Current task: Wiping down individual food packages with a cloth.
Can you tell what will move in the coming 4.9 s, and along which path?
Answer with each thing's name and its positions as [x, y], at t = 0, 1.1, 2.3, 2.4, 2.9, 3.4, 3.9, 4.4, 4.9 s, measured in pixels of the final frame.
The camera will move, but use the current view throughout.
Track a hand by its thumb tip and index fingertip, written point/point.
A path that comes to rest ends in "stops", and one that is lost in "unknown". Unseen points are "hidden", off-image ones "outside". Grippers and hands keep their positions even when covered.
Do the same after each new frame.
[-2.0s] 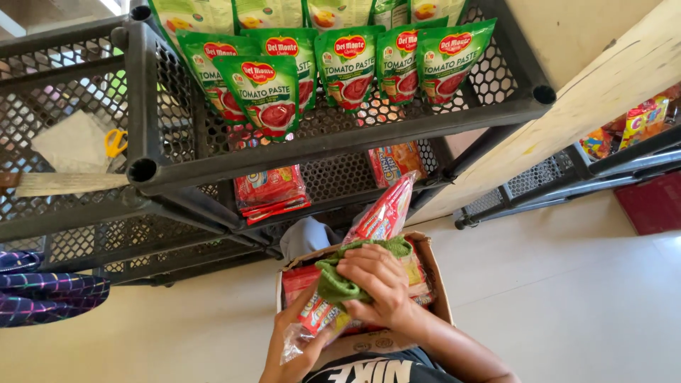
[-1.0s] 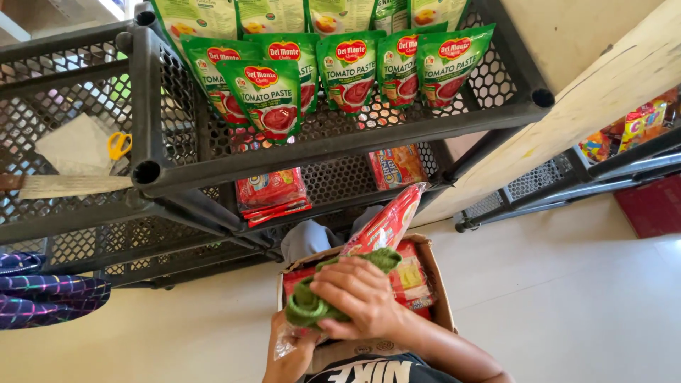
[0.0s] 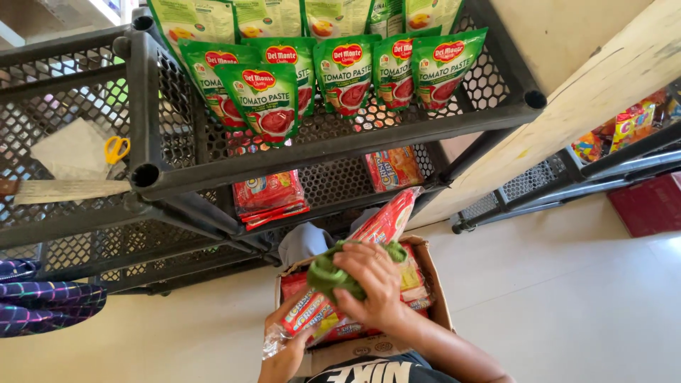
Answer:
green cloth: [340, 272] [363, 234] [356, 239] [355, 241] [334, 270] [353, 265] [372, 243] [397, 240] [404, 236]
plastic-wrapped pack of red noodle packets: [349, 266] [340, 279] [342, 285] [343, 286] [340, 285] [354, 280] [350, 274] [353, 270] [357, 267]
left hand: [317, 324]/[311, 289] [314, 327]/[310, 287] [352, 298]/[314, 243] [352, 300]/[311, 245] [336, 306]/[323, 298] [339, 294]/[335, 284] [354, 289]/[338, 259] [352, 293]/[334, 259] [353, 294]/[339, 256]
right hand: [335, 288]/[339, 261] [358, 240]/[362, 216] [342, 238]/[354, 230] [342, 241]/[355, 232] [323, 288]/[330, 262] [344, 279]/[351, 256] [369, 250]/[377, 232] [390, 254]/[399, 240] [396, 243]/[406, 227]

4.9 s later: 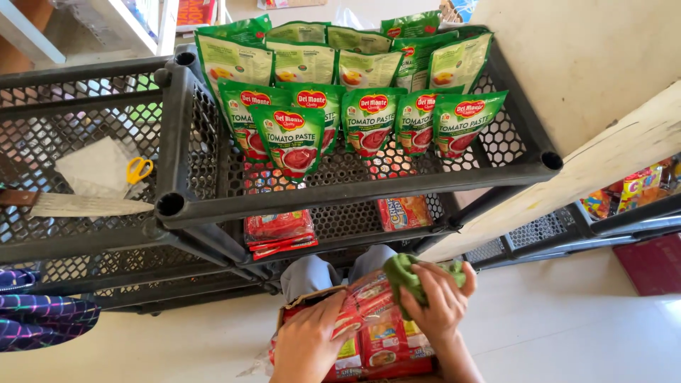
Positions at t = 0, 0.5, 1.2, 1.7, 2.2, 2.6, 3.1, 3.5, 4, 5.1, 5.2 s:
green cloth: [410, 277] [364, 298] [360, 294] [379, 280] [395, 281] [360, 301] [432, 267] [419, 271] [377, 284] [387, 301] [385, 302]
plastic-wrapped pack of red noodle packets: [360, 303] [351, 308] [352, 307] [352, 309] [356, 308] [354, 309] [364, 307] [361, 310] [344, 294] [358, 299] [356, 299]
left hand: [354, 332]/[343, 290] [352, 334]/[337, 304] [348, 334]/[335, 301] [353, 334]/[340, 294] [354, 332]/[340, 294] [349, 333]/[337, 302] [353, 340]/[344, 299] [357, 339]/[345, 294] [341, 324]/[324, 288] [352, 334]/[334, 296] [351, 335]/[333, 296]
right hand: [401, 283]/[412, 268] [362, 305]/[370, 285] [358, 299]/[369, 283] [378, 285]/[388, 271] [393, 284]/[401, 267] [358, 305]/[366, 284] [439, 271]/[445, 257] [426, 285]/[433, 262] [376, 281]/[390, 271] [399, 288]/[371, 274] [398, 289]/[370, 276]

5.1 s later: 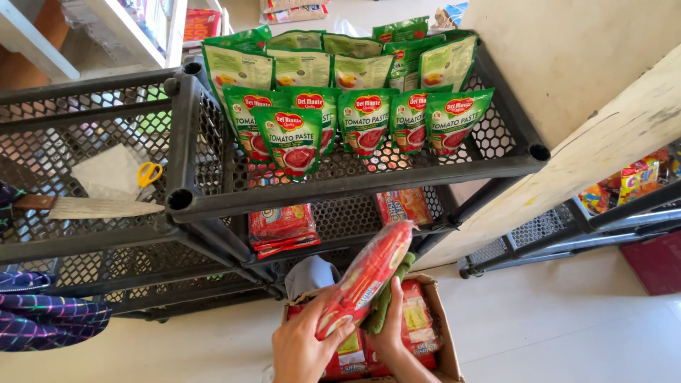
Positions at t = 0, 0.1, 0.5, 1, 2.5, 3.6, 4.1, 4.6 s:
green cloth: [387, 295] [385, 295] [385, 294] [376, 294] [351, 272] [359, 273] [363, 267] [372, 261]
plastic-wrapped pack of red noodle packets: [356, 289] [356, 290] [351, 298] [340, 304] [332, 320] [335, 317] [336, 313] [342, 307]
left hand: [352, 322]/[333, 287] [352, 324]/[333, 287] [348, 330]/[329, 281] [347, 286]/[347, 252] [327, 286]/[335, 257] [335, 292]/[341, 260] [337, 293]/[344, 258] [336, 296]/[343, 265]
right hand: [399, 281]/[371, 269] [397, 282]/[370, 271] [394, 282]/[366, 271] [384, 287]/[359, 278] [357, 274]/[369, 248] [358, 282]/[374, 249] [357, 279]/[374, 246] [369, 273]/[379, 245]

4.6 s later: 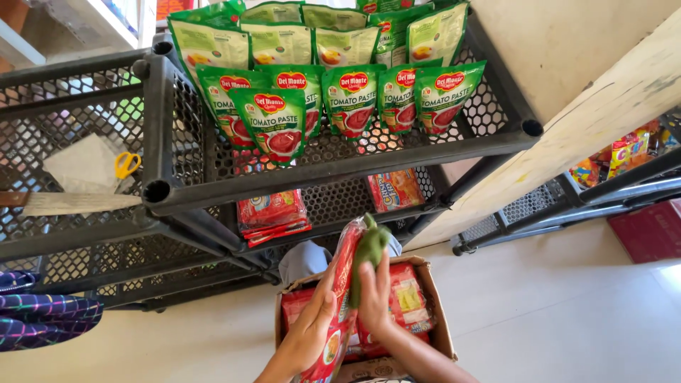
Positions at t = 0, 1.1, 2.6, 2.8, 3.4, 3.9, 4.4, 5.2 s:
green cloth: [368, 253] [389, 274] [372, 273] [373, 275] [380, 248] [375, 256] [367, 282] [390, 245]
left hand: [331, 291]/[338, 258] [327, 301]/[345, 272] [318, 285]/[336, 263] [317, 287]/[338, 270] [329, 291]/[346, 271] [329, 292]/[345, 270] [328, 284]/[343, 259] [338, 290]/[353, 263]
right hand: [365, 265]/[375, 236] [404, 266]/[380, 255] [363, 296]/[380, 261] [365, 300]/[378, 274] [378, 262]/[382, 232] [373, 272]/[380, 238] [361, 305]/[376, 273] [385, 261]/[396, 236]

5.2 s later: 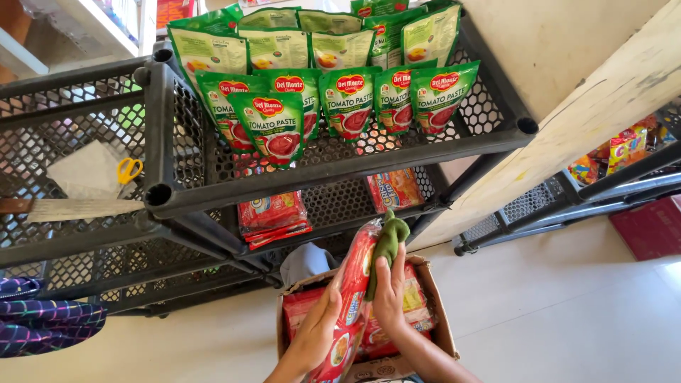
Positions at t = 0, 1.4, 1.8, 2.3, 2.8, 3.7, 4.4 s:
green cloth: [387, 245] [390, 276] [406, 250] [376, 276] [407, 253] [392, 258] [390, 255]
plastic-wrapped pack of red noodle packets: [348, 302] [355, 302] [363, 308] [356, 317] [364, 312] [354, 322] [352, 318]
left hand: [335, 290]/[350, 262] [340, 297]/[356, 276] [349, 302]/[363, 274] [350, 300]/[364, 282] [357, 300]/[370, 275] [347, 319]/[360, 292] [349, 315]/[365, 277]
right hand: [382, 260]/[393, 235] [386, 295]/[393, 276] [406, 267]/[408, 244] [373, 293]/[384, 266] [402, 270]/[416, 245] [407, 246]/[403, 245] [393, 266]/[395, 247]

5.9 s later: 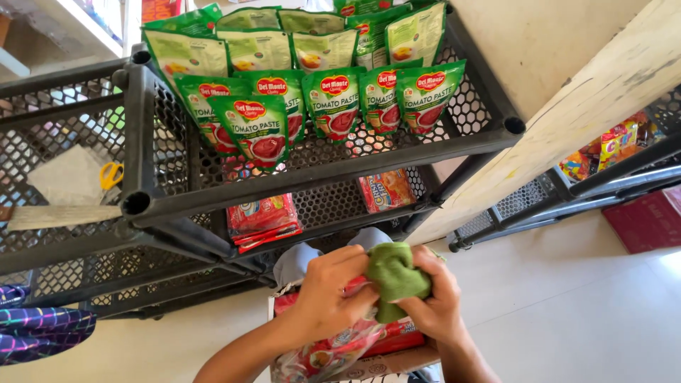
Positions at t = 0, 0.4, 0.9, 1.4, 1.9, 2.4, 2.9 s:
green cloth: [396, 277] [363, 285] [372, 284] [370, 285] [379, 293] [386, 284] [393, 286]
left hand: [373, 289]/[369, 280] [349, 297]/[351, 279] [350, 299]/[347, 287] [348, 292]/[342, 288] [360, 301]/[355, 292] stops
right hand: [390, 290]/[408, 259] [355, 315]/[369, 265] [368, 305]/[373, 268] [360, 308]/[369, 272] [362, 310]/[370, 275] [374, 308]/[377, 273] [382, 294]/[386, 270]

